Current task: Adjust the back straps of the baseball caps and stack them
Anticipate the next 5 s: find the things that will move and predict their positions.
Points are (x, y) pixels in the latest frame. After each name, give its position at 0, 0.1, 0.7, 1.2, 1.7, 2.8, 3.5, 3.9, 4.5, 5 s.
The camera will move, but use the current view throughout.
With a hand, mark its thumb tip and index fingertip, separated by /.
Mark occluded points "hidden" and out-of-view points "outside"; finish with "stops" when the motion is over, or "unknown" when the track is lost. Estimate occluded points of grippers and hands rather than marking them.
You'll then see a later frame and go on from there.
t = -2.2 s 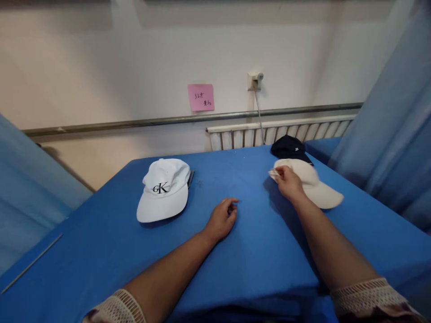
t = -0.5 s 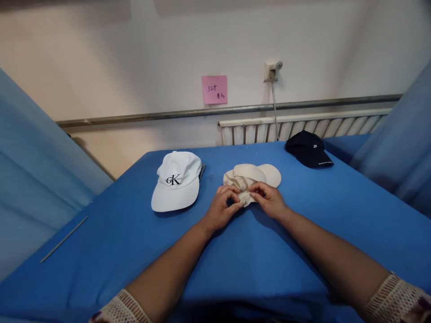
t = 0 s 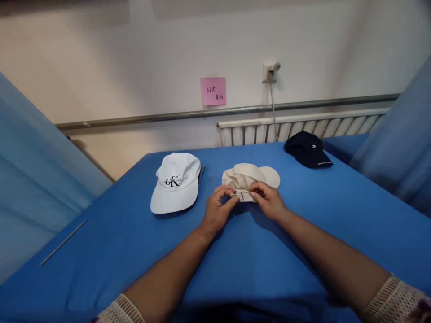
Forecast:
beige baseball cap: (249, 178) (250, 178) (251, 178) (251, 180) (248, 194) (205, 148) (178, 171) (176, 176) stops
navy baseball cap: (307, 149) (307, 149) (307, 149) (307, 149) (307, 149) (307, 149) (307, 149) (304, 146) (250, 169) (250, 171)
left hand: (237, 196)/(234, 199) (233, 193)/(232, 196) (239, 201)/(241, 202) (214, 192)/(220, 195) (222, 193)/(223, 192) (188, 174)/(185, 169) (171, 191)/(163, 181) (246, 197)/(248, 194) (229, 184)/(226, 181) (232, 184)/(233, 183)
right hand: (252, 194)/(250, 193) (253, 193)/(250, 192) (247, 205)/(242, 192) (253, 200)/(249, 188) (272, 175)/(271, 179) (244, 201)/(242, 200) (308, 166)/(316, 161) (317, 160)/(321, 157) (281, 169)/(281, 167) (241, 193)/(236, 183)

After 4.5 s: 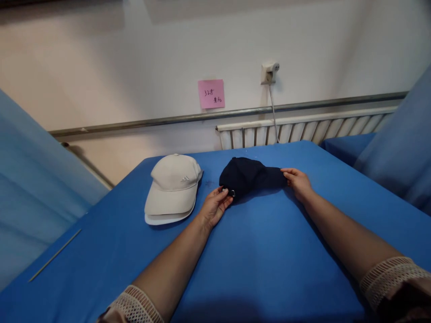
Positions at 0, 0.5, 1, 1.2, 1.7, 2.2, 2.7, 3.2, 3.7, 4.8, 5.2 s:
navy baseball cap: (249, 177) (250, 179) (252, 180) (251, 181) (253, 181) (251, 183) (253, 185) (254, 184) (254, 185) (252, 183) (251, 181)
left hand: (228, 191)/(225, 188) (231, 191)/(233, 190) (243, 205)/(244, 196) (240, 206)/(242, 203) (239, 206)/(242, 196) (243, 205)/(241, 196) (239, 199)/(237, 200) (232, 194)/(231, 194) (234, 197)/(236, 194) (238, 205)/(238, 202) (231, 205)/(233, 205)
right hand: (283, 174)/(282, 171) (241, 201)/(235, 190) (246, 203)/(238, 192) (246, 204)/(237, 195) (251, 198)/(242, 192) (246, 202)/(240, 196) (243, 205)/(237, 197) (244, 203)/(240, 197) (239, 209)/(238, 204) (243, 204)/(239, 198) (246, 200)/(242, 195)

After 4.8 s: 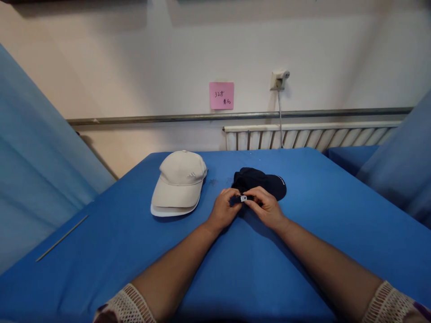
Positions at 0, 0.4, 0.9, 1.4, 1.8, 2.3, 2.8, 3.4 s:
navy baseball cap: (258, 182) (256, 180) (250, 187) (247, 187) (257, 170) (236, 165) (181, 163) (179, 166)
left hand: (242, 202)/(242, 200) (234, 202)/(237, 202) (237, 194)/(234, 182) (224, 188)/(219, 175) (236, 193)/(236, 192) (232, 185)/(228, 180) (161, 178)/(160, 171) (163, 190)/(156, 180)
right hand: (247, 201)/(244, 196) (251, 198)/(247, 193) (260, 191)/(255, 189) (275, 182)/(274, 185) (270, 184)/(270, 178) (255, 193)/(252, 194) (248, 201)/(247, 199) (249, 199)/(249, 196)

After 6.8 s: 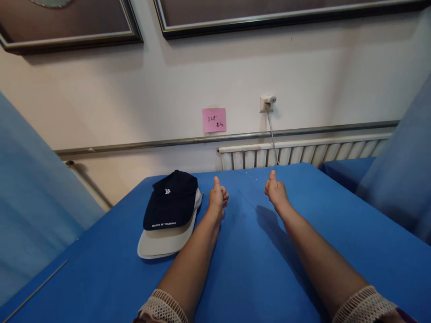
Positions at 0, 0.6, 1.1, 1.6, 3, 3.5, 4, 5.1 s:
navy baseball cap: (172, 199) (172, 199) (172, 200) (241, 192) (247, 215) (245, 211) (246, 214) (242, 211)
left hand: (216, 176)/(221, 194) (207, 221)/(206, 224) (180, 219)/(176, 230) (211, 201)/(212, 202) unknown
right hand: (272, 173)/(268, 191) (256, 229)/(256, 230) (257, 229)/(260, 233) (300, 196)/(288, 198) (274, 207)/(279, 218) (263, 222)/(264, 226) (266, 243)/(269, 240) (265, 223)/(265, 223)

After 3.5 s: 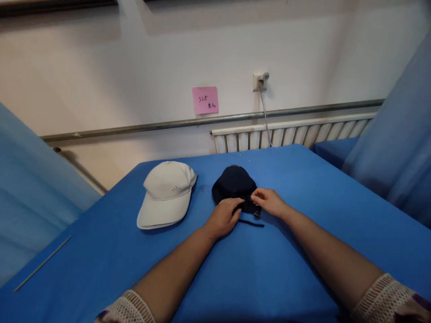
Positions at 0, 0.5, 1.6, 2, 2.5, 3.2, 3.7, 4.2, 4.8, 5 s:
left hand: (241, 211)/(249, 203) (218, 200)/(222, 195) (241, 214)/(243, 214) (236, 207)/(237, 207) (237, 209)/(239, 207) (238, 210)/(240, 209) (239, 210)/(239, 204) (241, 214)/(241, 209) (236, 211)/(235, 209) (235, 210)/(234, 209)
right hand: (251, 197)/(252, 200) (253, 213)/(256, 211) (251, 195)/(252, 196) (247, 197)/(249, 198) (246, 200)/(247, 201) (246, 202)/(246, 202) (240, 207)/(242, 206) (238, 206)/(244, 211) (243, 200)/(250, 205) (244, 198)/(250, 204)

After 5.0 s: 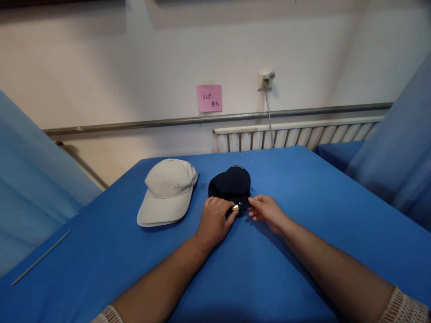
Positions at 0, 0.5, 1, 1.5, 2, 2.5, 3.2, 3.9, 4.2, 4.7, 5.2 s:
left hand: (237, 210)/(236, 209) (237, 209)/(235, 207) (236, 208)/(236, 203) (238, 208)/(238, 204) (237, 205)/(229, 198) (237, 204)/(228, 198) (235, 202)/(228, 200) (239, 210)/(239, 199) (241, 211)/(242, 203) (242, 214)/(241, 204) (235, 208)/(238, 203)
right hand: (247, 199)/(252, 205) (249, 197)/(252, 198) (242, 205)/(243, 202) (243, 202)/(244, 204) (242, 203)/(243, 204) (241, 207)/(241, 205) (251, 194)/(254, 196) (248, 197)/(249, 197) (250, 198)/(256, 197) (248, 196)/(251, 197) (245, 202)/(251, 203)

